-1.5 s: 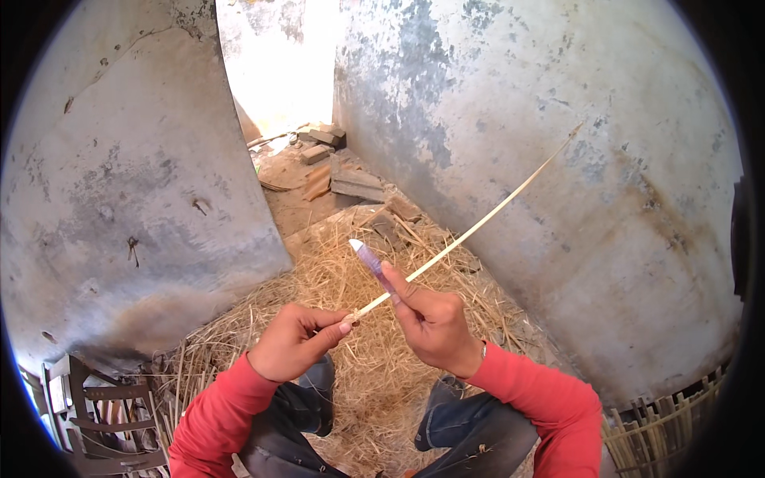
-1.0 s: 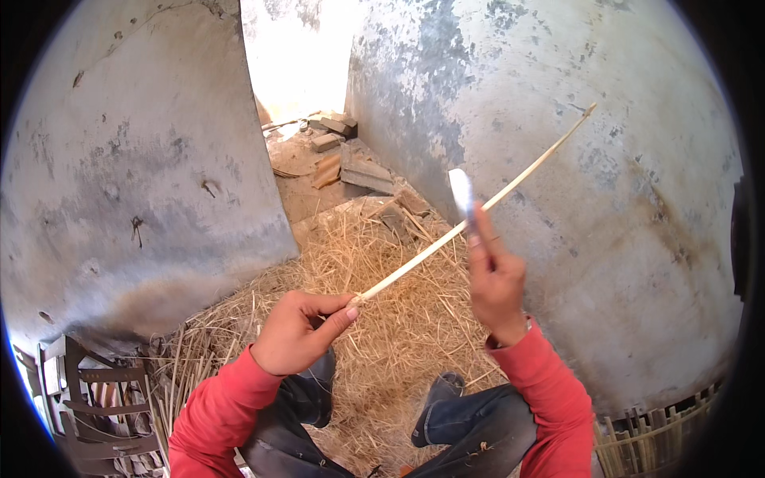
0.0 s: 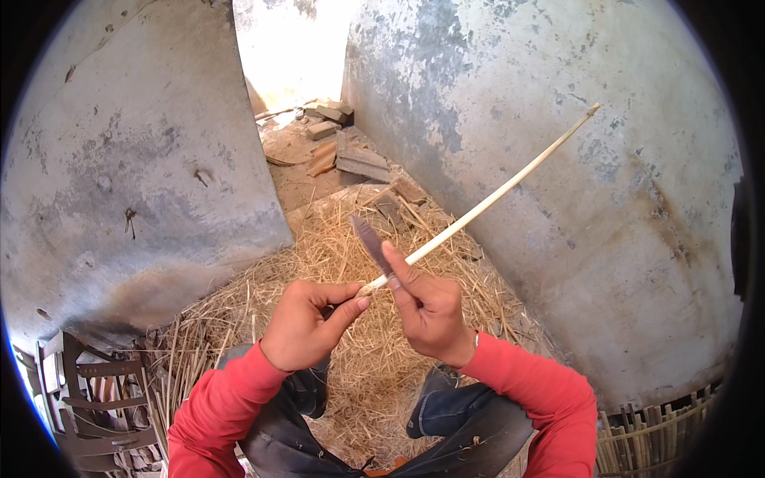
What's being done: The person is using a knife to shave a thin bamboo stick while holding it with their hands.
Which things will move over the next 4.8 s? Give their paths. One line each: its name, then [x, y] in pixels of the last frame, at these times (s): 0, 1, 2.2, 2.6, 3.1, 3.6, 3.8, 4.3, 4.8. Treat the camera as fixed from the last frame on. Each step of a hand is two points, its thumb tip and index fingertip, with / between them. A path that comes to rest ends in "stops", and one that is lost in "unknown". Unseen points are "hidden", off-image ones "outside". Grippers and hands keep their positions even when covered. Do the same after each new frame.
thin bamboo stick: [380, 282] [387, 276] [384, 266] [394, 275] [402, 272] [387, 265] [402, 264] [398, 273] [387, 268]
knife with pink handle: [384, 263] [406, 255] [483, 225] [504, 218] [493, 224] [456, 235] [531, 211] [491, 225] [499, 214]
left hand: [365, 304]/[366, 295] [365, 303]/[373, 278] [347, 296]/[352, 295] [350, 308]/[354, 287] [359, 306]/[353, 300] [347, 300]/[345, 290] [332, 301]/[332, 294] [349, 306]/[340, 300] [339, 299]/[334, 295]
right hand: [394, 283]/[386, 240] [390, 287]/[406, 220] [456, 248]/[476, 204] [473, 234]/[494, 198] [461, 245]/[482, 205] [431, 250]/[446, 211] [504, 216]/[521, 191] [468, 241]/[489, 207] [494, 234]/[506, 191]

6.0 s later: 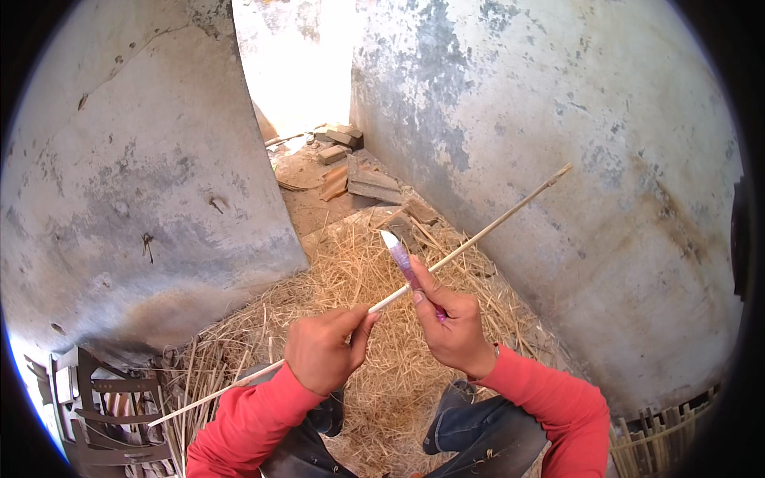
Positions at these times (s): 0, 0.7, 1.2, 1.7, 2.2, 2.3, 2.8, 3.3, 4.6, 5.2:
thin bamboo stick: [388, 300] [388, 300] [392, 300] [416, 285] [410, 274] [405, 270] [406, 272] [396, 304] [403, 287] [395, 294]
knife with pink handle: [409, 272] [436, 260] [432, 257] [545, 222] [497, 230] [486, 230] [471, 241] [398, 290] [555, 208] [410, 266]
left hand: [373, 320]/[367, 314] [374, 319]/[368, 314] [374, 320]/[368, 316] [337, 324]/[333, 315] [341, 314]/[335, 308] [337, 308]/[333, 303] [339, 311]/[336, 307] [361, 320]/[358, 316] [345, 314]/[349, 304] [354, 316]/[358, 307]
right hand: [419, 298]/[414, 256] [437, 284]/[440, 242] [426, 285]/[431, 239] [522, 231]/[550, 196] [500, 248]/[508, 211] [487, 251]/[493, 214] [473, 264]/[479, 226] [413, 307]/[404, 271] [553, 219]/[563, 190] [424, 289]/[418, 251]

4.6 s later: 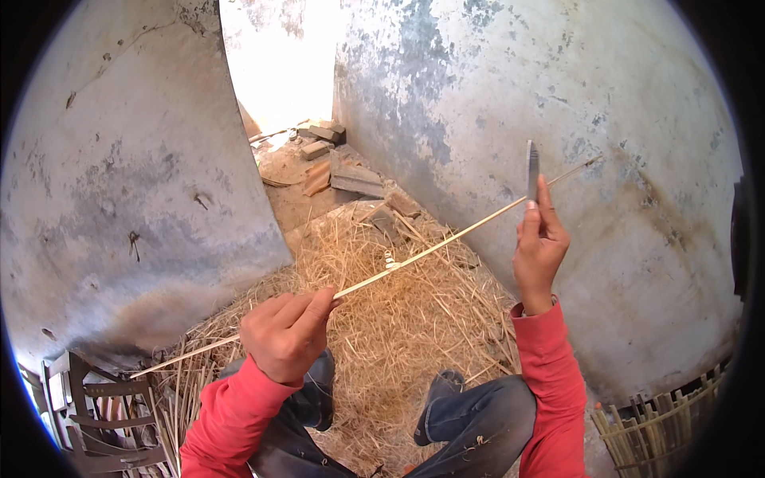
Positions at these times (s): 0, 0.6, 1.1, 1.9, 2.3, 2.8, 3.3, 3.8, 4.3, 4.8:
thin bamboo stick: [382, 274] [374, 281] [383, 272] [403, 276] [383, 268] [380, 268] [379, 270] [399, 269] [386, 287] [382, 287]
knife with pink handle: [532, 195] [389, 254] [531, 200] [365, 267] [487, 199] [469, 207] [450, 220] [364, 259] [481, 207] [383, 256]
left hand: [327, 302]/[330, 292] [335, 304]/[339, 295] [315, 304]/[310, 301] [348, 304]/[344, 299] [318, 305]/[314, 303] [321, 307]/[317, 309] [321, 309]/[318, 313] [346, 307]/[344, 311] [341, 321]/[342, 332] [355, 313]/[361, 321]
right hand: [530, 206]/[540, 178] [403, 276]/[396, 238] [528, 208]/[538, 179] [387, 287]/[376, 250] [486, 218]/[495, 181] [470, 228]/[478, 191] [453, 243]/[457, 205] [384, 286]/[370, 245] [485, 225]/[489, 190] [388, 288]/[379, 244]

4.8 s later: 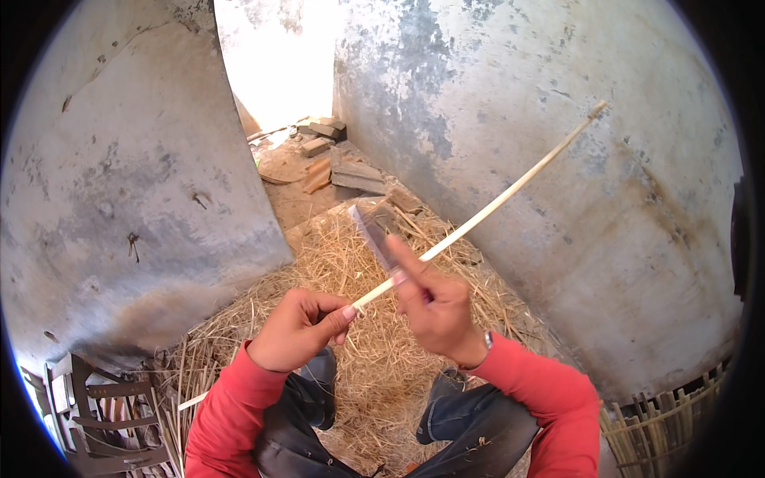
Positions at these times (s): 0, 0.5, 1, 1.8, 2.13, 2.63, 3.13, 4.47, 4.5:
thin bamboo stick: [385, 287] [391, 280] [388, 267] [379, 274] [380, 280] [383, 275] [376, 282] [355, 274] [358, 273]
knife with pink handle: [385, 256] [456, 231] [504, 206] [496, 199] [390, 252] [433, 230] [380, 259] [410, 260] [420, 253]
left hand: [356, 314]/[363, 322] [347, 314]/[358, 291] [327, 305]/[326, 296] [335, 304]/[336, 292] [349, 305]/[350, 292] [349, 303]/[350, 290] [351, 306]/[351, 296] [331, 300]/[327, 294] [332, 299]/[328, 291]
right hand: [391, 289]/[381, 243] [430, 258]/[453, 202] [499, 223]/[509, 185] [490, 214]/[498, 180] [407, 270]/[402, 228] [439, 248]/[444, 207] [390, 282]/[383, 243] [405, 285]/[406, 274] [416, 273]/[415, 264]

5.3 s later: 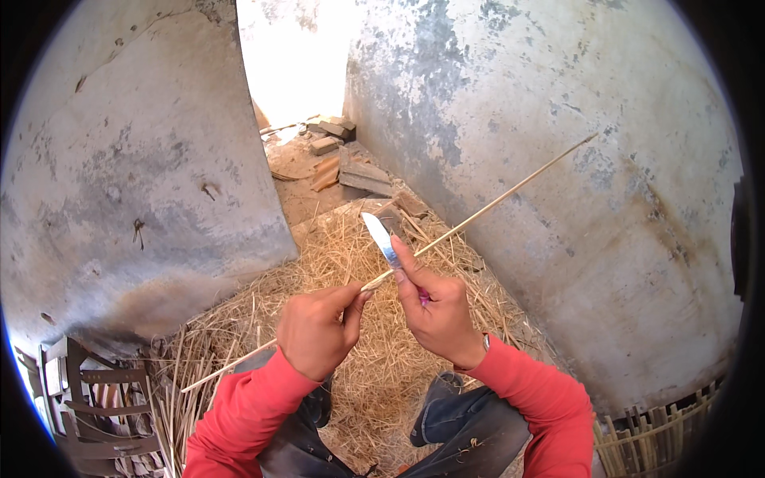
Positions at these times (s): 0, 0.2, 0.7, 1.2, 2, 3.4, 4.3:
thin bamboo stick: [385, 276] [388, 273] [391, 267] [390, 270] [387, 273] [379, 274] [408, 280]
knife with pink handle: [392, 257] [409, 243] [430, 231] [456, 213] [401, 238] [439, 249] [509, 228]
left hand: [365, 295]/[361, 288] [362, 295]/[358, 287] [362, 296]/[358, 289] [361, 294]/[360, 282] [363, 297]/[364, 282] [351, 297]/[348, 290] [342, 317]/[327, 319]
right hand: [399, 279]/[396, 237] [415, 261]/[415, 221] [434, 244]/[436, 206] [456, 233]/[463, 197] [409, 267]/[411, 223] [425, 269]/[439, 221] [487, 241]/[509, 207]

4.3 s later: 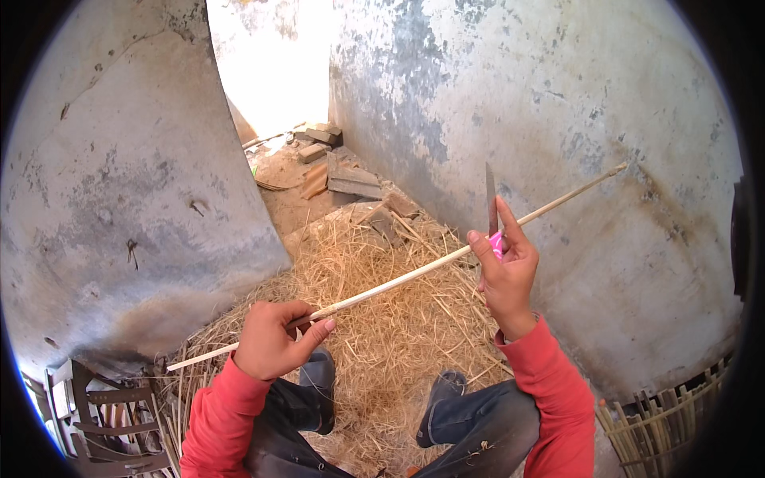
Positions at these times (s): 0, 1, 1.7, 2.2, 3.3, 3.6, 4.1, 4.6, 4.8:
thin bamboo stick: [392, 283] [371, 280] [375, 282] [375, 287] [380, 278] [381, 293] [394, 278] stops
knife with pink handle: [494, 222] [477, 222] [419, 238] [427, 233] [353, 279] [450, 235] [535, 205] [441, 232] [407, 254]
left hand: [329, 324]/[315, 327] [331, 309]/[321, 322] [357, 300]/[352, 302] [361, 305]/[355, 303] [357, 303]/[350, 305] [359, 313]/[354, 308] [313, 313]/[310, 319] [339, 314]/[335, 318] [344, 312]/[342, 318]
right hand: [472, 237]/[492, 201] [469, 240]/[477, 202] [426, 265]/[426, 224] [436, 256]/[439, 215] [374, 304]/[357, 267] [431, 251]/[450, 201] [519, 211]/[540, 182] [451, 250]/[450, 212] [414, 275]/[409, 239]

